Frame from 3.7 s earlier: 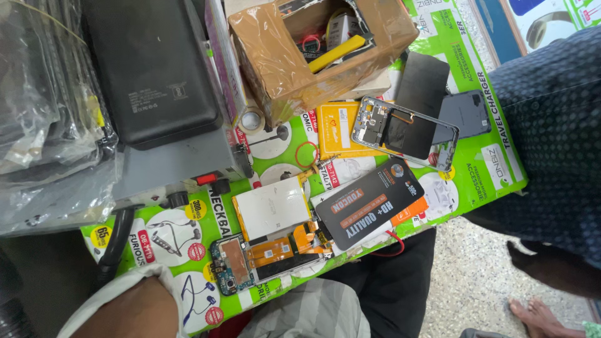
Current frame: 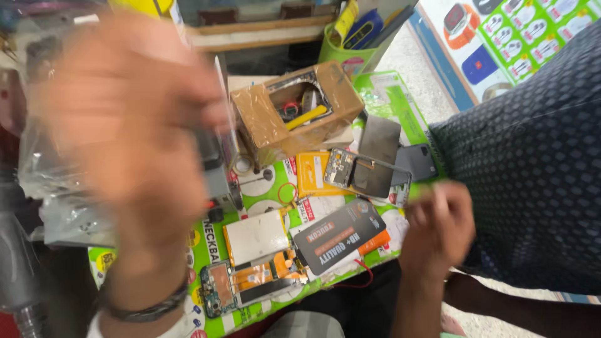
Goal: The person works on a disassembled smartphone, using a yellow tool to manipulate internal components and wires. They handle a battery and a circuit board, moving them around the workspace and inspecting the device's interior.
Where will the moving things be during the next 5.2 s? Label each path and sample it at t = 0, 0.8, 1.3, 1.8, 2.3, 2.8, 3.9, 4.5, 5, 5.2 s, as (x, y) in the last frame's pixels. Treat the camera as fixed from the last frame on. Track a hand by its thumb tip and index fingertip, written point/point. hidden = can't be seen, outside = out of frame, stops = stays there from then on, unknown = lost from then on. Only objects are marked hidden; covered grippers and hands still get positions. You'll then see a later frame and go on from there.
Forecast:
right hand: (438, 205)/(436, 202) (320, 107)/(303, 104) (320, 111)/(302, 109) (326, 118)/(301, 117) (324, 111)/(300, 110) (339, 164)/(330, 161) (241, 264)/(216, 245) (252, 276)/(225, 258) (242, 280)/(215, 266) (247, 277)/(220, 261)

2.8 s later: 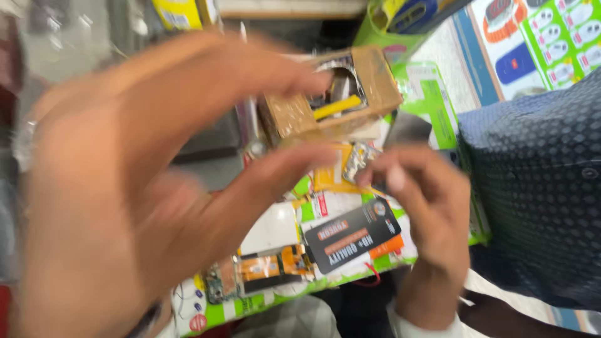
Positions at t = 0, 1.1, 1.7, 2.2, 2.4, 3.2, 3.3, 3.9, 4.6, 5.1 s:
left hand: (324, 157)/(299, 91) (219, 298)/(199, 250) (211, 304)/(197, 263) (212, 306)/(201, 264) (211, 307)/(201, 265) (216, 303)/(209, 260) (217, 302)/(211, 259) (217, 281)/(212, 255) stops
right hand: (386, 169)/(373, 161) (242, 247)/(218, 223) (251, 262)/(226, 239) (241, 264)/(214, 246) (246, 261)/(220, 241) (247, 259)/(228, 239) (255, 259)/(244, 237) (266, 304)/(290, 268) (251, 298)/(283, 263) (250, 297)/(286, 260)

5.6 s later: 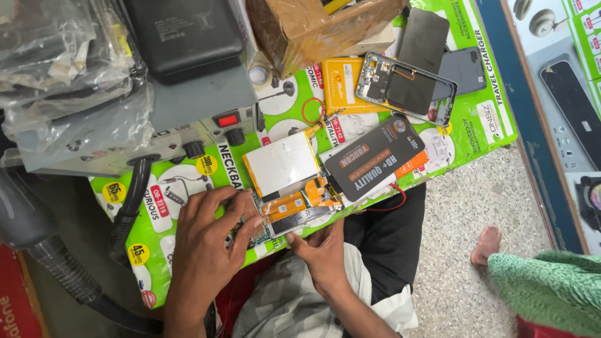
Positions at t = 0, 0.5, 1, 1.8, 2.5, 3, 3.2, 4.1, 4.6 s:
small yellow screwdriver with metal tip: (315, 129) (315, 129) (315, 129) (315, 129) (315, 129) (315, 129) (315, 129) (329, 112) (336, 103)
left hand: (257, 223)/(247, 196) (257, 223)/(248, 194) (258, 221)/(249, 190) (255, 215)/(248, 186) (269, 240)/(198, 176) (251, 219)/(224, 184) (267, 190)/(252, 168) (373, 88)/(357, 68) (346, 103)/(340, 91)
right hand: (288, 238)/(316, 200) (287, 237)/(315, 201) (287, 237)/(316, 200) (289, 239)/(315, 200) (283, 295)/(268, 295) (326, 261)/(317, 263) (422, 145)/(414, 142) (366, 106)/(357, 97) (375, 83)/(368, 75)

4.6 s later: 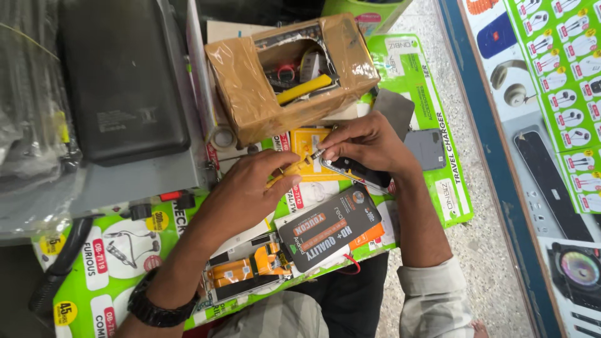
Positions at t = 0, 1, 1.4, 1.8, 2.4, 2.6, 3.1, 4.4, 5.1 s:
small yellow screwdriver with metal tip: (296, 166) (303, 167) (302, 170) (288, 149) (297, 164) (304, 164) (307, 170) (317, 151) (315, 158)
left hand: (294, 176)/(292, 162) (296, 169)/(294, 169) (291, 161)/(279, 184) (280, 143)/(293, 161) (294, 156)/(300, 170) (301, 161)/(304, 170) (308, 175)/(301, 168) (299, 158)/(302, 138) (299, 162)/(297, 143)
right hand: (330, 153)/(323, 145) (331, 165)/(323, 156) (342, 159)/(336, 157) (337, 184)/(328, 181) (335, 186)/(325, 185) (338, 178)/(325, 172) (334, 172)/(328, 159) (352, 156)/(347, 166) (346, 177)/(355, 169)

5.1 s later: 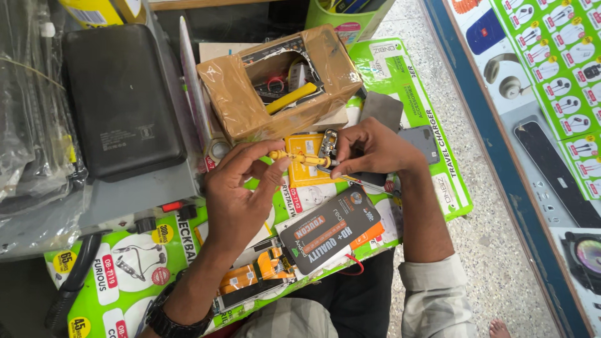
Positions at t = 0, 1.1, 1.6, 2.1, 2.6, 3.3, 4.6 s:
small yellow screwdriver with metal tip: (306, 159) (307, 152) (304, 155) (302, 147) (298, 150) (292, 151) (296, 154)
left hand: (286, 162)/(282, 145) (284, 158)/(275, 171) (280, 168)/(274, 159) (284, 163)/(272, 147) (282, 162)/(276, 154) (273, 155)/(265, 154) (271, 155)/(265, 169)
right hand: (337, 174)/(346, 166) (347, 139)/(348, 133) (344, 147)/(348, 139) (348, 134)/(347, 130) (344, 135)/(340, 136) (343, 137)/(345, 135) (331, 141)/(334, 140)

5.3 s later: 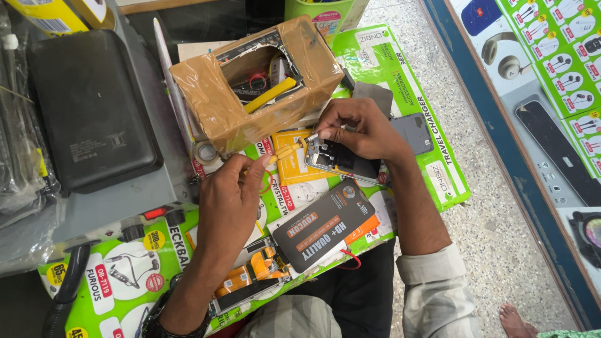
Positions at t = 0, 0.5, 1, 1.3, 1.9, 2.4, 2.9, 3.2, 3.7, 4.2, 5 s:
small yellow screwdriver with metal tip: (285, 152) (281, 152) (280, 151) (279, 150) (285, 148) (292, 150) (299, 149) (301, 144) (295, 147) (300, 147) (307, 150)
left hand: (264, 161)/(254, 178) (268, 165)/(257, 157) (268, 161)/(256, 152) (264, 159)/(254, 149) (258, 161)/(255, 146) (264, 165)/(260, 149) (269, 168)/(268, 152) (276, 167)/(272, 154) (267, 159)/(261, 164) (272, 161)/(266, 164) (278, 165)/(271, 163)
right hand: (322, 136)/(325, 134) (325, 141)/(325, 134) (325, 141)/(322, 134) (325, 140)/(325, 135) (332, 139)/(331, 133) (339, 139)/(339, 137) (344, 133)/(348, 139) (347, 120)/(357, 132) (338, 124)/(347, 138) (342, 129)/(348, 140) (345, 134)/(347, 141)

